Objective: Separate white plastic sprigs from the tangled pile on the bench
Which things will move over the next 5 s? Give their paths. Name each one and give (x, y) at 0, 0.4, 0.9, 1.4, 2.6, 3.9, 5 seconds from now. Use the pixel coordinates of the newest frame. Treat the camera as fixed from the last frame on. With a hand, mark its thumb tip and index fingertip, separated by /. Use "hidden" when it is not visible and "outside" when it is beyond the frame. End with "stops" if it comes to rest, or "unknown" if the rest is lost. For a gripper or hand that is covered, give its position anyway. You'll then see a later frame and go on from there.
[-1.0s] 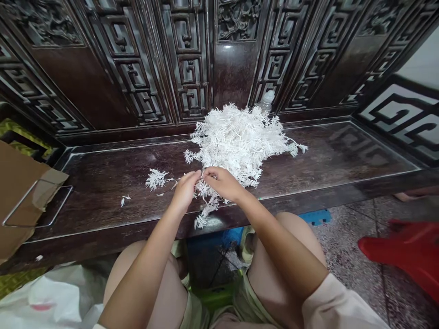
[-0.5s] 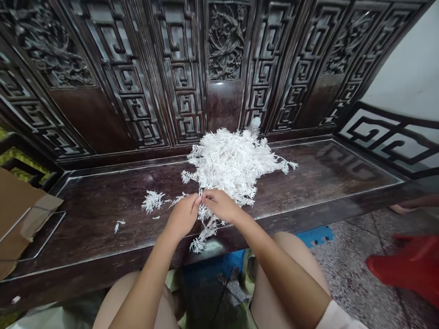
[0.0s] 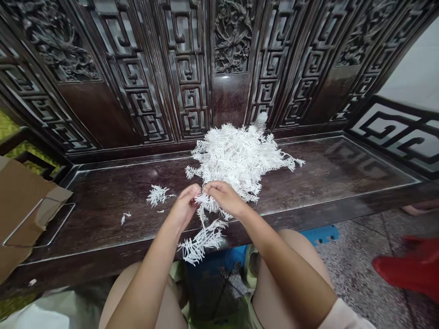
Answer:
white plastic branch with sprigs: (206, 226) (207, 216) (206, 215) (205, 214) (220, 209) (217, 218) (212, 224)
left hand: (196, 185)/(194, 195) (188, 189)/(192, 190) (204, 191)/(202, 200) (204, 193)/(204, 201) (174, 185)/(170, 191) (204, 190)/(204, 200) (208, 197)/(207, 207)
right hand: (206, 188)/(205, 195) (207, 188)/(205, 193) (207, 190)/(207, 196) (207, 190)/(206, 194) (221, 181)/(223, 187) (206, 198)/(208, 201) (211, 198)/(213, 204)

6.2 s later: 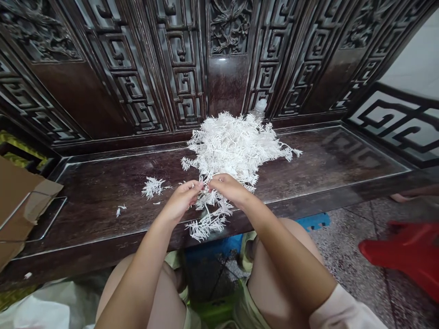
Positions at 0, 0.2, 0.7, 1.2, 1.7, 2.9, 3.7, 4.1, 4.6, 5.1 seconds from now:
white plastic branch with sprigs: (210, 212) (210, 207) (207, 206) (207, 214) (213, 220) (216, 210) (201, 207) (203, 207) (203, 204) (204, 212)
left hand: (205, 183)/(204, 189) (209, 185)/(209, 192) (203, 187)/(204, 194) (201, 187)/(202, 193) (201, 190)/(204, 196) (166, 175)/(162, 181) (197, 181)/(199, 187) (197, 181)/(198, 189) (200, 184)/(203, 189) (202, 185)/(203, 193)
right hand: (208, 184)/(210, 191) (208, 183)/(211, 191) (206, 185)/(208, 192) (202, 187)/(203, 193) (202, 194)/(204, 197) (215, 176)/(221, 186) (200, 185)/(202, 190) (199, 188)/(201, 192) (206, 182)/(203, 189) (205, 187)/(204, 195)

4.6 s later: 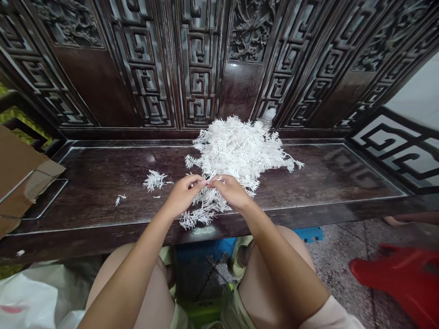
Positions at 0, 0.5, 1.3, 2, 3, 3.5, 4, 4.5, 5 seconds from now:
white plastic branch with sprigs: (206, 202) (206, 209) (201, 204) (202, 198) (212, 184) (206, 186) (202, 188) (201, 189) (199, 198)
left hand: (206, 181)/(208, 187) (208, 183)/(208, 191) (152, 173)/(149, 173) unknown
right hand: (211, 181)/(207, 187) (210, 185)/(208, 193) (213, 179)/(209, 184) (214, 176)/(212, 180) (226, 170)/(225, 170) (215, 177)/(214, 171) (206, 182)/(209, 184) (208, 184)/(211, 188) (213, 179)/(214, 186)

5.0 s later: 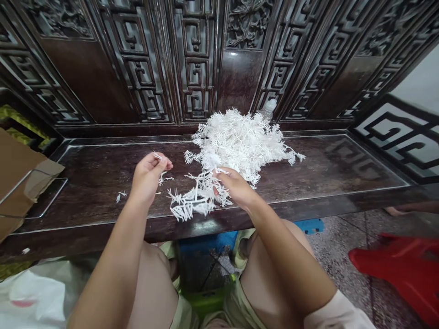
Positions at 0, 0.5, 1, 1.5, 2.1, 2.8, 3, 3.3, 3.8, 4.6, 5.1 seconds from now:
white plastic branch with sprigs: (199, 194) (202, 186) (206, 185) (211, 178) (203, 182) (202, 179) (202, 179) (202, 177) (202, 181) (209, 181) (204, 182)
left hand: (173, 160)/(172, 162) (195, 176)/(195, 183) (207, 174)/(209, 182) (201, 177)/(196, 186) (202, 174)/(203, 180) (199, 180)/(202, 177) (199, 174)/(203, 178) (210, 177)/(206, 184) (207, 176)/(204, 185) (197, 175)/(194, 182) (194, 176)/(200, 180)
right hand: (212, 174)/(214, 181) (205, 177)/(205, 181) (209, 175)/(209, 180) (222, 164)/(223, 170) (209, 172)/(208, 176) (212, 175)/(210, 177) (211, 176)/(210, 177) (211, 175)/(210, 178) (209, 176)/(208, 179) (216, 168)/(218, 171) (212, 174)/(212, 176)

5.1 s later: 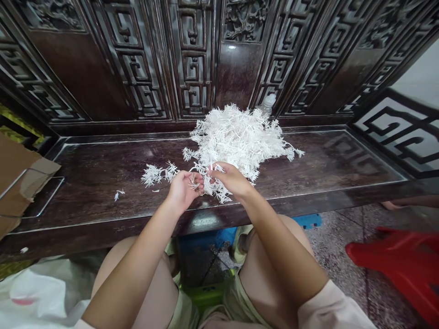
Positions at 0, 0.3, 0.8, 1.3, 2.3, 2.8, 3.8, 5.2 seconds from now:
left hand: (192, 173)/(199, 177) (202, 173)/(202, 179) (209, 174)/(210, 181) (205, 173)/(206, 178) (207, 176)/(204, 181) (207, 179)/(206, 183) (178, 168)/(178, 172) (204, 176)/(201, 184)
right hand: (210, 170)/(210, 173) (210, 171)/(210, 173) (209, 172)/(210, 174) (208, 172)/(209, 174) (209, 178)/(208, 179) (210, 179)/(211, 181) (217, 165)/(219, 166) (206, 174)/(212, 181)

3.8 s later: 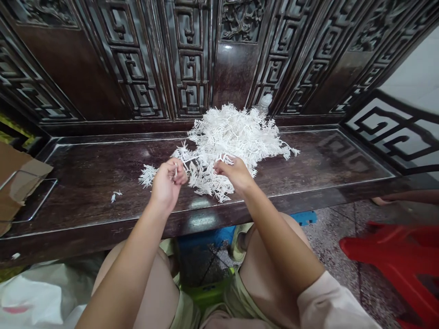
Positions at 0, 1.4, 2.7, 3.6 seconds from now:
left hand: (178, 167)/(179, 171) (204, 175)/(201, 183) (177, 169)/(177, 171) (201, 171)/(208, 175)
right hand: (217, 164)/(218, 165) (206, 174)/(212, 180) (216, 161)/(216, 165) (207, 174)/(208, 177)

